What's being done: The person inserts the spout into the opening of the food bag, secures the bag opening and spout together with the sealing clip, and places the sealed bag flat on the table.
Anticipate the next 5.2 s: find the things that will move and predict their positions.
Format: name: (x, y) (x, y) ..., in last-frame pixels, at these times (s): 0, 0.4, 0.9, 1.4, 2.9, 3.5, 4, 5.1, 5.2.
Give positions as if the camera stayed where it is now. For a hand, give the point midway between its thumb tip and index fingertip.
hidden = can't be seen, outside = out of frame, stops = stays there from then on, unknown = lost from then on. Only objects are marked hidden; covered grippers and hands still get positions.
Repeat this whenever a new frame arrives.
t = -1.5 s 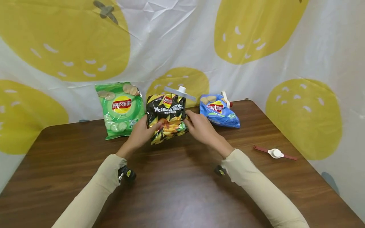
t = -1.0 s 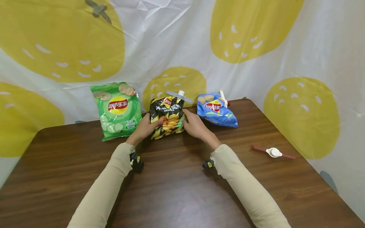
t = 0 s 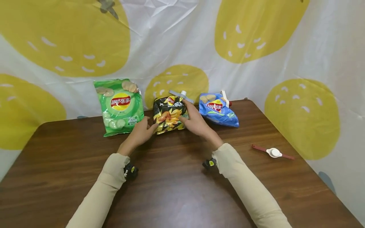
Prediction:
green chip bag: (120, 107) (120, 107) (120, 107) (117, 109) (116, 99) (146, 120) (166, 143) stops
left hand: (157, 121) (127, 121) (105, 123) (105, 130) (113, 124) (141, 147) (158, 164) (152, 151) (156, 151)
right hand: (183, 108) (161, 110) (141, 119) (141, 123) (150, 115) (180, 140) (194, 163) (244, 142) (253, 143)

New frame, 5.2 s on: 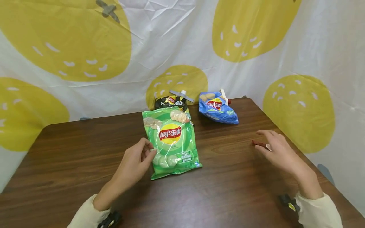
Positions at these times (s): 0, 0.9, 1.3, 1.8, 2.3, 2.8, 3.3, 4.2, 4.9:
white spout with cap: (268, 147) (275, 148) (272, 146) (230, 160) (195, 176) (182, 179) (183, 184) (181, 180) (183, 180)
red sealing clip: (260, 144) (272, 145) (269, 143) (228, 160) (191, 178) (177, 181) (178, 187) (176, 183) (178, 185)
left hand: (159, 149) (208, 152) (211, 156) (202, 154) (181, 179) (168, 182) (170, 189) (168, 184) (169, 189)
right hand: (253, 138) (270, 146) (266, 147) (227, 159) (193, 174) (180, 179) (183, 185) (180, 180) (181, 176)

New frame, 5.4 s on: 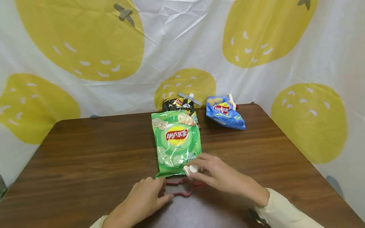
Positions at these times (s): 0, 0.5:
white spout with cap: (192, 170) (200, 153)
right hand: (190, 167) (198, 152)

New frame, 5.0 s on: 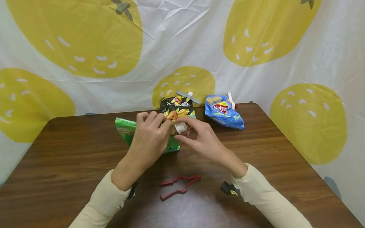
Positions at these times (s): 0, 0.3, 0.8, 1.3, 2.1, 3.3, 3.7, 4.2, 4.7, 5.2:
green chip bag: (154, 136) (155, 136) (156, 136) (157, 137) (157, 139) (156, 140) (153, 138) (158, 143) stops
white spout with cap: (181, 128) (181, 129) (180, 130) (181, 127) (181, 128) (179, 127) (174, 121) (180, 124) (182, 125) (185, 129)
red sealing clip: (180, 186) (180, 186) (180, 186) (180, 186) (180, 186) (186, 182) (205, 158) (180, 135) (172, 127) (176, 130)
right hand: (177, 129) (177, 130) (177, 131) (180, 126) (181, 122) (193, 184) (206, 162) (188, 140) (186, 133) (183, 128)

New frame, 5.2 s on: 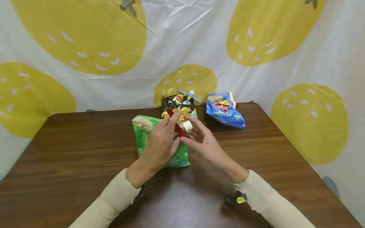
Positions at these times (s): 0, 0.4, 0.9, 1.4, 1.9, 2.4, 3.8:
green chip bag: (161, 142) (161, 142) (163, 143) (165, 144) (164, 145) (164, 145) (140, 138)
white spout with cap: (187, 127) (187, 127) (188, 128) (189, 130) (191, 137) (192, 139) (163, 117)
red sealing clip: (179, 128) (180, 126) (181, 127) (182, 128) (181, 131) (182, 133) (156, 115)
left hand: (184, 124) (186, 123) (185, 124) (181, 120) (185, 131) (185, 132) (134, 140)
right hand: (185, 126) (184, 127) (185, 129) (185, 131) (183, 134) (183, 136) (159, 118)

